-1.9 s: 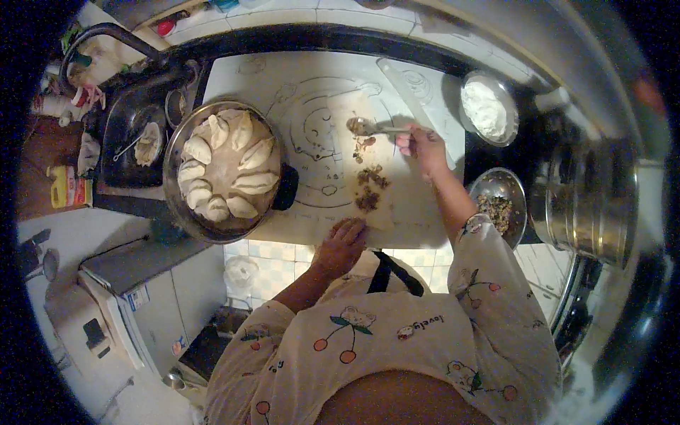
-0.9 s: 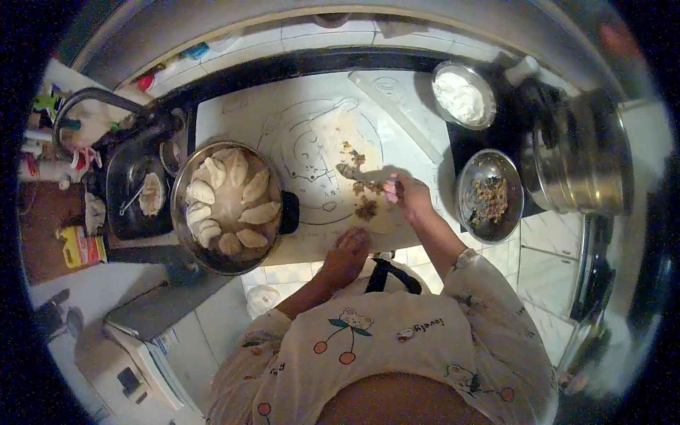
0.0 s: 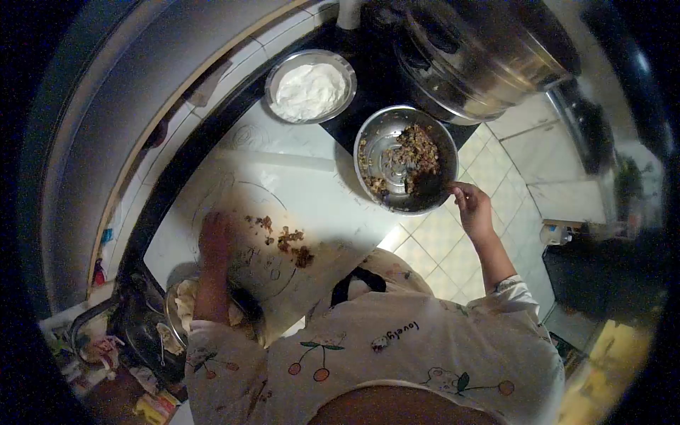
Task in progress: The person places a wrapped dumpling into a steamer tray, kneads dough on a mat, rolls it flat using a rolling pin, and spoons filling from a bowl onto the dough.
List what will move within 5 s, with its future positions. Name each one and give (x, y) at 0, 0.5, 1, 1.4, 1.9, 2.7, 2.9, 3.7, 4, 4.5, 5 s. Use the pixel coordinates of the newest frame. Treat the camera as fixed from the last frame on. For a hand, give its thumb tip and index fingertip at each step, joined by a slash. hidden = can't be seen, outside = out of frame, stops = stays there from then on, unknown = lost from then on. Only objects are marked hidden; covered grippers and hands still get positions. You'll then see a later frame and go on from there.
metal spoon: (425, 185) (407, 187) (415, 178) (238, 209) (234, 213) (253, 220) (241, 199) (256, 203) (240, 199) (226, 204) (247, 210)
flat oblong dough sheet: (274, 236) (272, 233) (264, 230) (257, 228) (260, 225) (266, 224) (253, 226) (263, 225) (260, 225) (265, 224) (268, 224)
left hand: (226, 228)/(221, 214) (220, 223)/(216, 215) (206, 206)/(209, 206) (205, 208)/(209, 205) (207, 207)/(208, 204) (211, 207)/(212, 203) (203, 208)/(209, 202) (209, 210)/(220, 204) (203, 208)/(206, 207) stops
right hand: (454, 189)/(452, 187) (437, 181)/(426, 185) (449, 181)/(439, 179) (263, 205)/(259, 204) (248, 196)/(248, 201) (275, 212)/(273, 212) (268, 194)/(264, 195) (279, 206)/(274, 201) (267, 197)/(264, 194) (238, 195)/(243, 196) (264, 205)/(263, 204)

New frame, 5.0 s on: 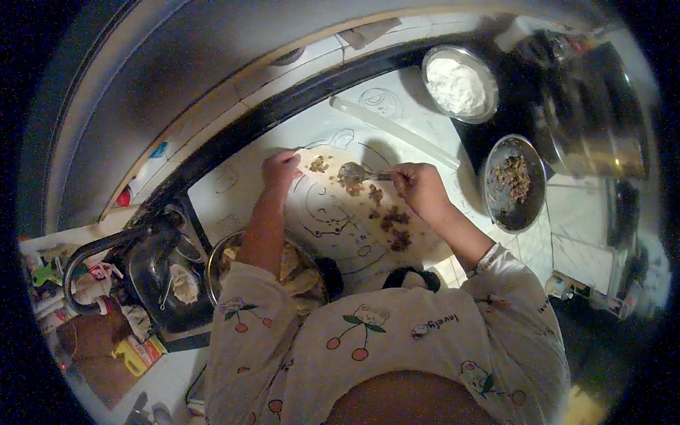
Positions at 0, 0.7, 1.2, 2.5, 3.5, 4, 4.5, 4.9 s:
metal spoon: (373, 176) (406, 221) (538, 207) (513, 207) (511, 197) (494, 187) (356, 177) (362, 181)
flat oblong dough sheet: (372, 197) (363, 196) (352, 197) (348, 201) (348, 201) (362, 200) (361, 195) (361, 194)
right hand: (396, 179)/(394, 177) (427, 225)/(425, 223) (548, 228)/(546, 220) (523, 224)/(524, 214) (525, 211)/(520, 206) (524, 208)/(515, 203) (379, 199)/(374, 190) (388, 190)/(380, 190)

